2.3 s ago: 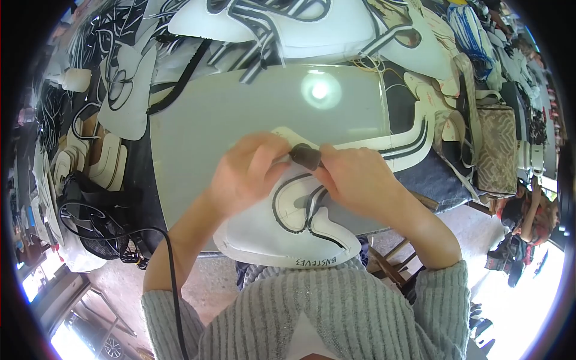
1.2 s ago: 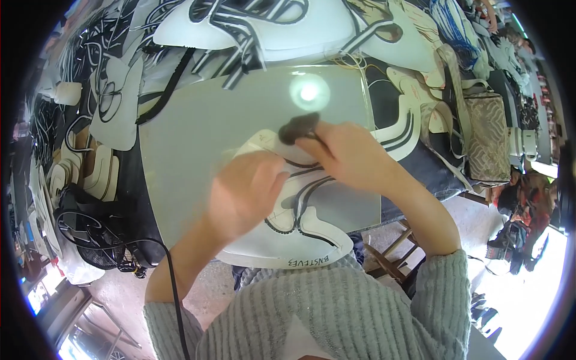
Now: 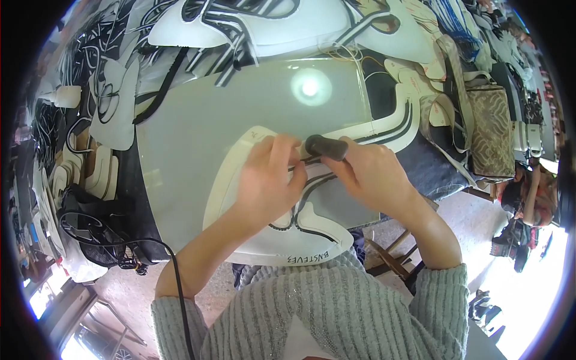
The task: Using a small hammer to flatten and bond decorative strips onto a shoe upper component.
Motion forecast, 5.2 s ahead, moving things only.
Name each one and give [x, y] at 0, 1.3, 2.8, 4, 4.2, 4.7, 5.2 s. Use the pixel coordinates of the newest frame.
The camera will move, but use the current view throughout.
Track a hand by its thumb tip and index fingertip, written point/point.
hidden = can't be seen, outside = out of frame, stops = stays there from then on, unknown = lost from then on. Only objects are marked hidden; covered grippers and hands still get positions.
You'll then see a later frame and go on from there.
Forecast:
small hammer with wooden handle: [328, 148] [317, 143] [343, 171] [340, 172] [372, 160] [463, 208] [450, 224]
cream template board with handwriting: [281, 214] [281, 214] [281, 214] [281, 214] [281, 214] [281, 214] [281, 203]
white shoe upper with striped trim: [265, 238] [261, 235] hidden [113, 115] stops
white shoe upper with striped trim: [301, 27] [301, 27] [301, 27] [173, 4] hidden [421, 144] [427, 156]
left hand: [295, 162]/[292, 145] [264, 177]/[258, 154] unknown
right hand: [329, 161]/[346, 160] [321, 157]/[338, 152] [325, 200]/[351, 185] [320, 200]/[345, 180] [335, 193]/[357, 169] [485, 164]/[494, 171] [489, 176]/[489, 179]

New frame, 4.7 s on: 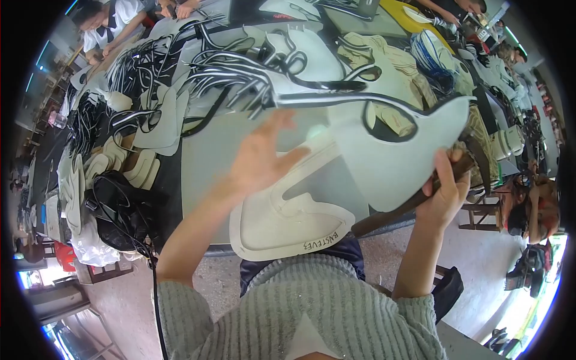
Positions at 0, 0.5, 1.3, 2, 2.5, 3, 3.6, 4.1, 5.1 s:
small hammer with wooden handle: [430, 191] [430, 217] [354, 202] [331, 162] [347, 180] [343, 172] [344, 172] [343, 171] [353, 164]
cream template board with handwriting: [275, 205] [286, 193] [269, 197] [269, 197] [269, 197] [269, 197] [269, 197] [269, 197] [265, 188]
white shoe upper with striped trim: [400, 162] [411, 176] [296, 169] [266, 205] [281, 227] [280, 224] [279, 223] [280, 223] [286, 216]
left hand: [299, 143]/[286, 111] [283, 175]/[272, 122] [260, 174]/[259, 132] [238, 186]/[221, 162] [250, 213]/[230, 177] [246, 211]/[228, 175] [243, 208]/[224, 177] [245, 208]/[225, 176] [294, 222]/[300, 200]
right hand: [438, 150]/[450, 155] [455, 167]/[457, 170] [345, 159]/[358, 155] [308, 172]/[322, 162] [325, 200]/[336, 186] [322, 192]/[333, 178] [321, 190]/[333, 176] [322, 191]/[333, 178] [330, 178]/[341, 168]

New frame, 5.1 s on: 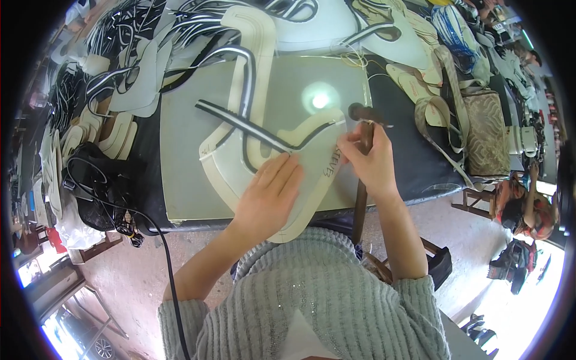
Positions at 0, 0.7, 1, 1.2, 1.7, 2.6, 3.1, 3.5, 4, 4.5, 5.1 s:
small hammer with wooden handle: [366, 130] [349, 130] [343, 140] [341, 135] [339, 145] [339, 135] [332, 140] [330, 142] [335, 141] [331, 142] [325, 144]
cream template board with handwriting: [261, 153] [261, 149] [251, 149] stops
white shoe upper with striped trim: [284, 184] [278, 183] [267, 188] [269, 186] [267, 188] stops
left hand: [293, 193]/[301, 167] [286, 195]/[302, 173] [277, 193]/[291, 174] [293, 160]/[296, 138] [300, 155]/[305, 133] [307, 150]/[316, 136] [303, 153]/[307, 140] [303, 153]/[309, 143] [302, 157]/[307, 147] [298, 159]/[298, 151] [293, 164]/[293, 153]
right hand: [338, 144]/[351, 133] [334, 147]/[333, 130] [329, 159]/[324, 143] [332, 148]/[332, 148] [341, 154]/[355, 155] [341, 145]/[352, 143] [335, 149]/[352, 148] [333, 151]/[349, 149] [331, 151]/[343, 147] [332, 151]/[335, 146] [324, 156]/[341, 155]

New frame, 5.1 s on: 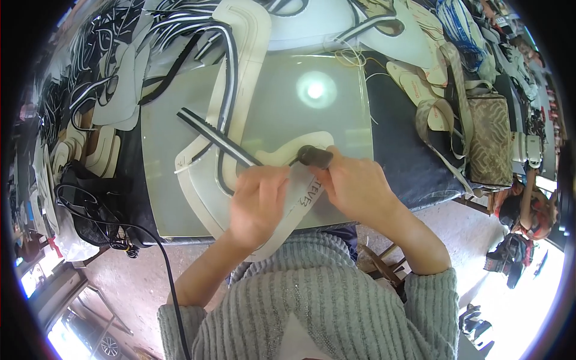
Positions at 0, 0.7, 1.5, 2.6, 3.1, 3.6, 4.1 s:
small hammer with wooden handle: [316, 157] [309, 159] [311, 163] [297, 171] [292, 176] [338, 151] [327, 162]
cream template board with handwriting: [230, 173] [230, 173] [230, 173] [230, 173] [230, 173] [250, 159] [260, 154]
white shoe upper with striped trim: [252, 209] [251, 211] [258, 217] [257, 220] [258, 225] [288, 216] [290, 213]
left hand: [281, 178]/[280, 169] [276, 180]/[273, 169] [271, 184]/[269, 168] [262, 187]/[275, 178] [264, 194]/[273, 189] [289, 171]/[295, 154] [288, 182]/[299, 177]
right hand: [315, 169]/[334, 167] [312, 173]/[316, 163] [313, 176]/[321, 168] [300, 183]/[320, 179] [295, 185]/[316, 181] [329, 166]/[343, 165] [327, 173]/[336, 170]

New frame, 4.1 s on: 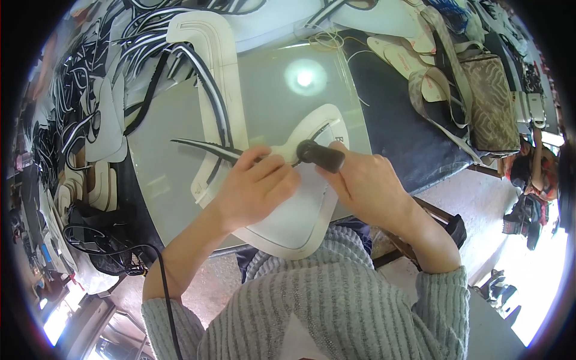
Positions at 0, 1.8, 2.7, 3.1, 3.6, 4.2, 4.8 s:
small hammer with wooden handle: [321, 156] [321, 156] [348, 101] [340, 102] [337, 217] [287, 181] [264, 188]
cream template board with handwriting: [248, 162] [255, 176] [255, 176] [256, 197] [233, 206] [244, 174] [236, 178]
white shoe upper with striped trim: [290, 216] [281, 218] [279, 221] [272, 238] [191, 244] [205, 180] [209, 179]
left hand: [284, 184]/[294, 177] [269, 183]/[278, 170] [231, 170]/[219, 154] [200, 216]/[168, 203] [188, 158]/[190, 110] [255, 207]/[228, 196] [258, 204]/[250, 203]
right hand: [322, 168]/[332, 162] [319, 176]/[324, 167] [322, 130]/[335, 122] [327, 113]/[332, 106] [328, 254]/[314, 224] [283, 201]/[274, 184] [271, 195]/[285, 183]

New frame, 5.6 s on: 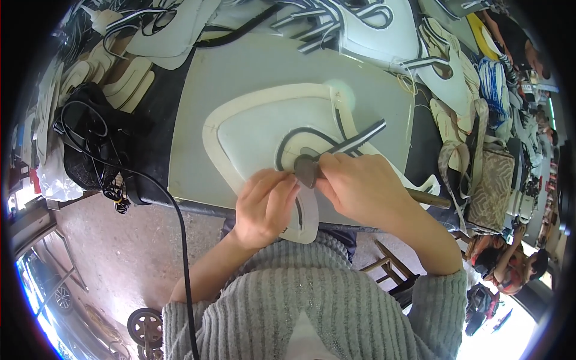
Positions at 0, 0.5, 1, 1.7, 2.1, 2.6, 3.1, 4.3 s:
small hammer with wooden handle: [308, 171] [310, 171] [304, 180] [361, 176] [378, 187] [407, 206] [393, 153] [418, 164]
cream template board with handwriting: [295, 148] [295, 148] [295, 148] [359, 153] [358, 167] [312, 154] [275, 162] [251, 151]
white shoe upper with striped trim: [254, 139] [255, 138] [255, 137] [316, 149] [319, 160] [261, 163] [227, 181] [202, 174]
left hand: [294, 184]/[292, 179] [284, 193]/[289, 185] [286, 188]/[285, 184] [305, 186]/[299, 151] [312, 129]/[299, 89] [229, 164]/[229, 139] [204, 171]/[207, 144] [182, 160]/[183, 124]
right hand: [314, 181]/[334, 176] [319, 182]/[332, 176] [308, 189]/[327, 183] [352, 183]/[361, 184] [365, 191]/[374, 193] [384, 201]/[387, 200] [377, 157]/[374, 142] [432, 140]/[419, 146]

